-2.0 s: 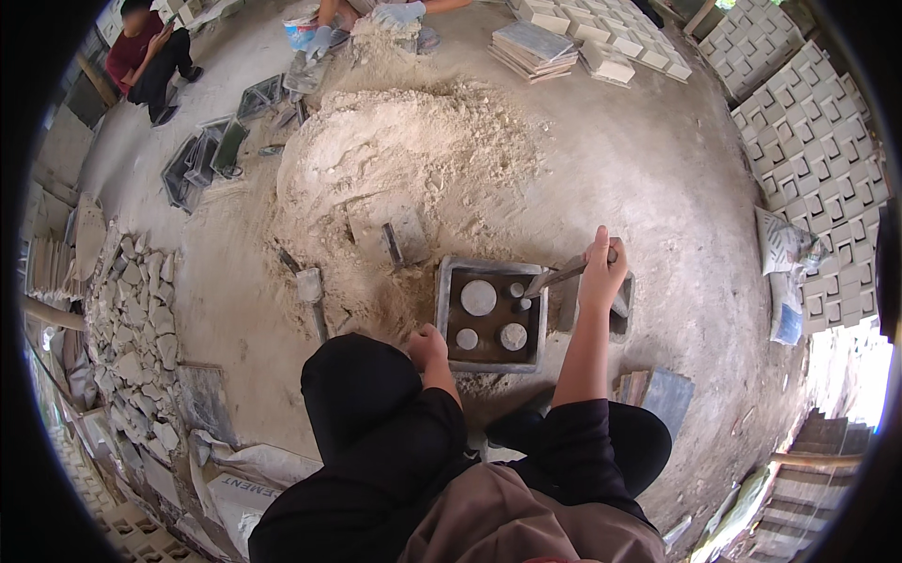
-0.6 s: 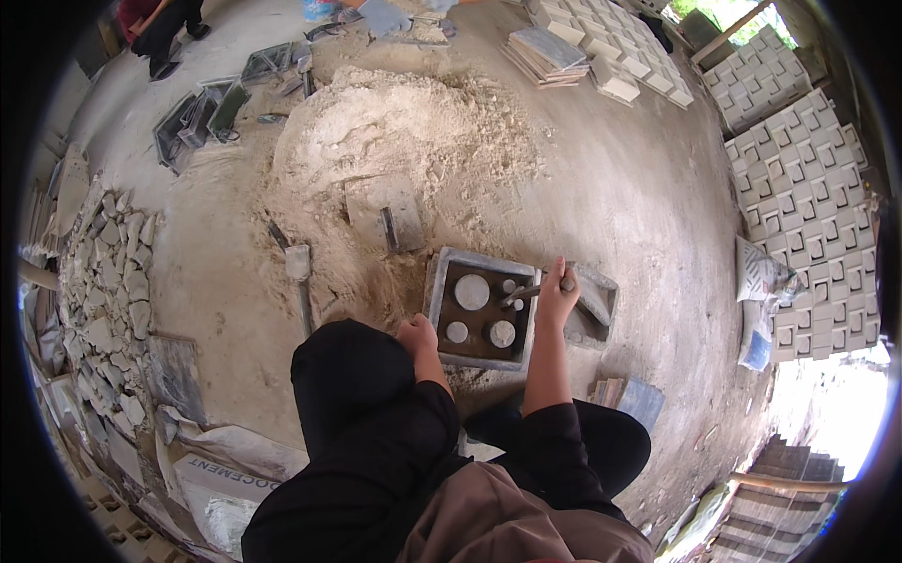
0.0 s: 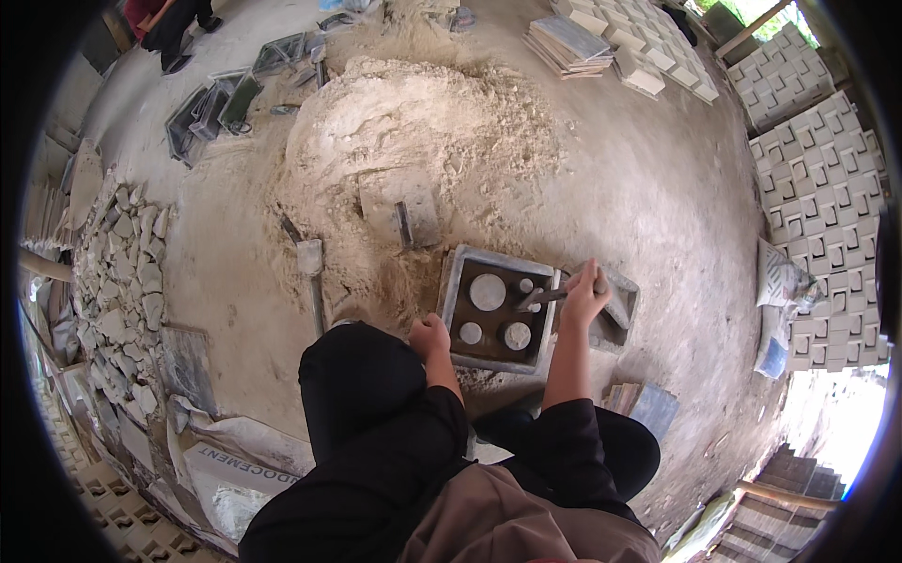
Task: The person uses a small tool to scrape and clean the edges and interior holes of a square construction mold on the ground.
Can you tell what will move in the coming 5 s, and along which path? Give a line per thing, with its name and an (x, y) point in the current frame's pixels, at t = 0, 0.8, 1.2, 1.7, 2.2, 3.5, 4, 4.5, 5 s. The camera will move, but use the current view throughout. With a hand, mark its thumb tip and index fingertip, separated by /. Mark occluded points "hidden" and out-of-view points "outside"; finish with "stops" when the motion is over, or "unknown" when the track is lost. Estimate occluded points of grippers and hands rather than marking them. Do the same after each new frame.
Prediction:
small hammer with wooden handle: (552, 296) (563, 309) (550, 298) (554, 296) (564, 289) (566, 297) (569, 295) (561, 292) (565, 311)
right hand: (598, 267)/(587, 289) (610, 293)/(596, 308) (589, 271)/(580, 293) (587, 271)/(576, 292) (590, 262)/(584, 281) (587, 283)/(586, 299) (584, 276)/(582, 295) (569, 275)/(566, 291) (583, 289)/(576, 310)

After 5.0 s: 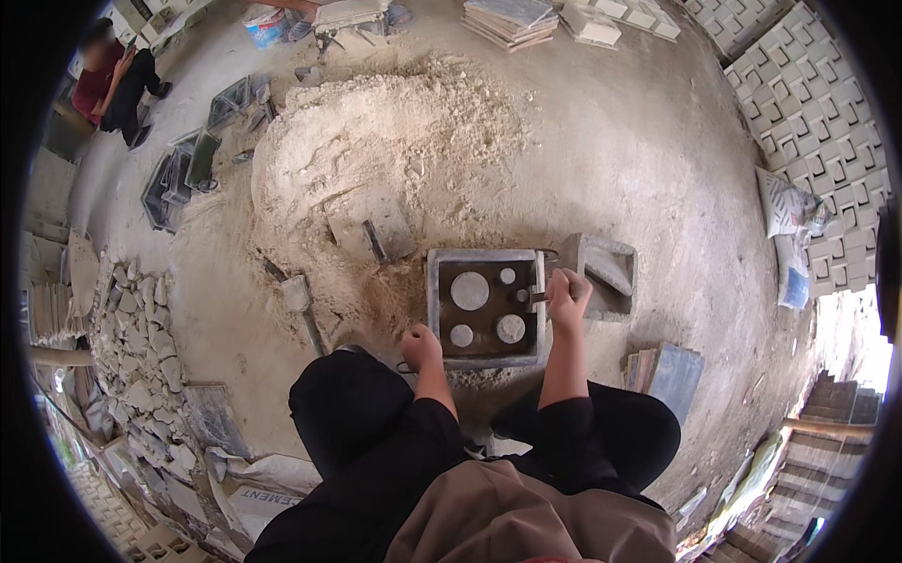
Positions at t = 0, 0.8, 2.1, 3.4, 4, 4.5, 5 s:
small hammer with wooden handle: (547, 296) (553, 349) (511, 359) (498, 365) (501, 356) stops
left hand: (418, 330)/(419, 336) (427, 315)/(425, 324) (438, 325)/(437, 333) (433, 326)/(442, 344) (440, 327)/(446, 345) (448, 328)/(444, 336) (446, 321)/(444, 330)
right hand: (561, 268)/(559, 292) (561, 325)/(554, 340) (531, 367)/(534, 389) (512, 376)/(519, 391) (541, 351)/(535, 378) (542, 339)/(531, 368) (538, 348)/(526, 374)

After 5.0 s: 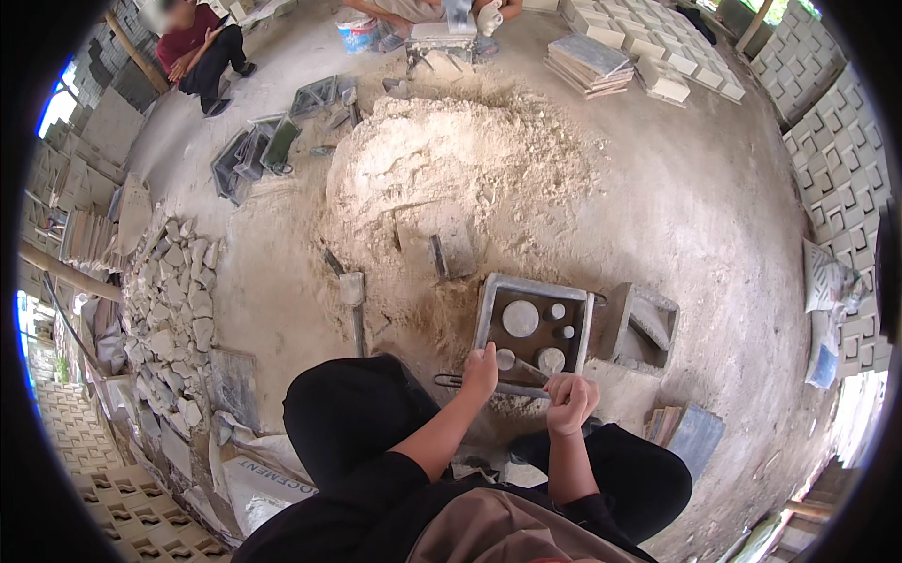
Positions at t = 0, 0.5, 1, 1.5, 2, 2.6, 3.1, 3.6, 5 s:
left hand: (492, 339)/(488, 348) (496, 343)/(487, 349) (499, 348)/(484, 351) stops

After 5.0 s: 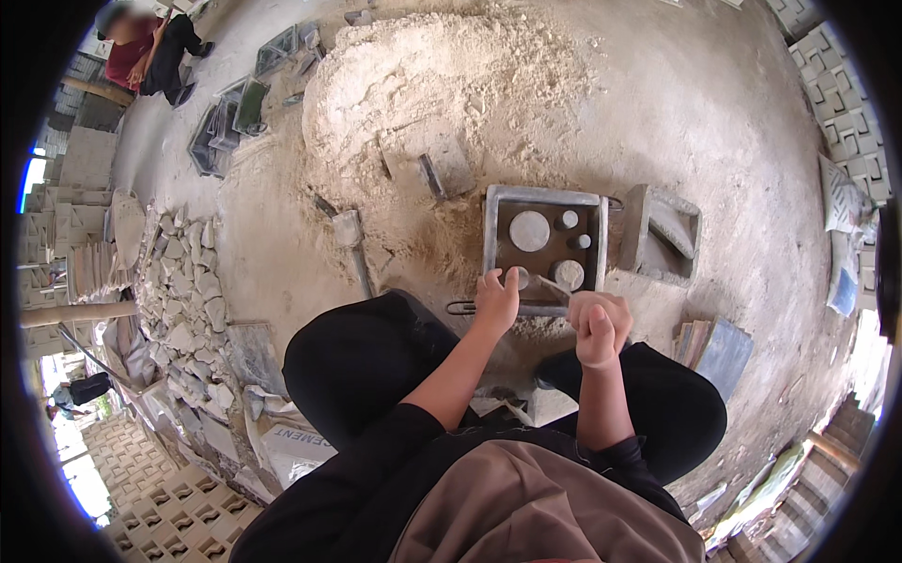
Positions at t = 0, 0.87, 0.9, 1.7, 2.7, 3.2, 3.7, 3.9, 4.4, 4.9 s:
small hammer with wooden handle: (561, 293) (559, 295) (559, 292) (560, 303) (556, 306) (560, 287) (558, 276) (559, 275) (566, 265) (568, 251)
left hand: (515, 270)/(497, 269) (497, 258)/(494, 265) (493, 257)/(491, 265) (488, 258)/(489, 269) (495, 261)/(492, 273) (502, 261)/(496, 268) (508, 267)/(498, 275) (510, 265)/(501, 274) (510, 266)/(502, 275) (518, 263)/(509, 271)
right hand: (591, 299)/(587, 327) (583, 295)/(585, 315) (587, 294)/(587, 315) (617, 295)/(601, 322) (603, 295)/(591, 321) (606, 278)/(591, 301) (626, 261)/(597, 290) (612, 257)/(585, 283) (635, 242)/(607, 267) (623, 221)/(610, 245)

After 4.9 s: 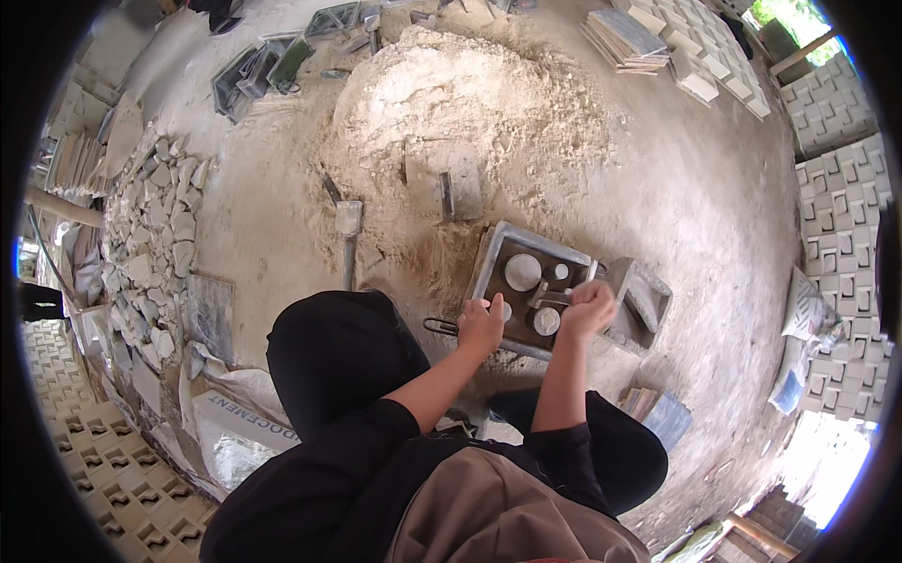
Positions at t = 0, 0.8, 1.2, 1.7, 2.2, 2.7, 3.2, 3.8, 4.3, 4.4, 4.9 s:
small hammer with wooden handle: (555, 297) (565, 285) (574, 291) (563, 290) (572, 286) (563, 274) (558, 262) (558, 279) (570, 296) (557, 301) (563, 296)
left hand: (500, 297)/(486, 302) (501, 300)/(482, 305) (497, 302)/(481, 307) (500, 300)/(484, 306) (499, 302)/(480, 305) (503, 300)/(484, 304) (502, 301)/(481, 307) (503, 302)/(484, 307) (499, 303)/(481, 305) (500, 305)/(483, 303) (489, 318)/(478, 304)
right hand: (609, 282)/(593, 300) (630, 267)/(609, 288) (637, 271)/(615, 294) (610, 274)/(591, 296) (628, 273)/(610, 296) (595, 244)/(580, 269) (610, 232)/(597, 258) (602, 263)/(592, 286) (632, 287)/(620, 306) (620, 285)/(609, 304) (614, 275)/(601, 298)

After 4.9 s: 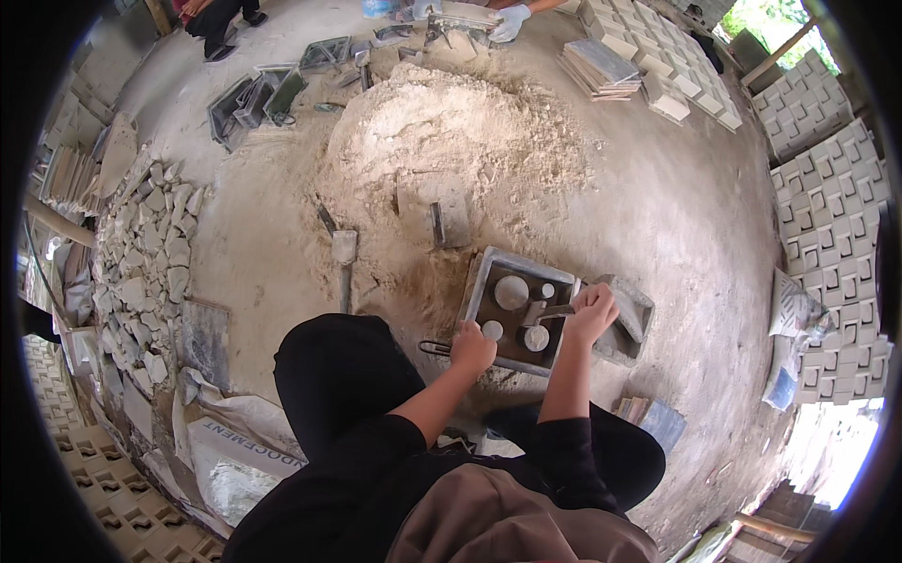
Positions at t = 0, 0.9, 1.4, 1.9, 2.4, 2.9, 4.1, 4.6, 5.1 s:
left hand: (485, 338)/(474, 326) (486, 338)/(475, 327) (491, 341)/(475, 328) (546, 382)/(547, 350) (526, 361)/(530, 329) (523, 360)/(518, 329) (479, 331)/(450, 306) (481, 339)/(458, 309) (476, 340)/(451, 311)
right hand: (601, 288)/(591, 311) (579, 297)/(567, 315) (600, 303)/(585, 323) (562, 309)/(569, 310) (556, 305)/(561, 308) (554, 308)/(554, 315) (569, 282)/(561, 310) (582, 289)/(575, 312) (583, 296)/(578, 316)

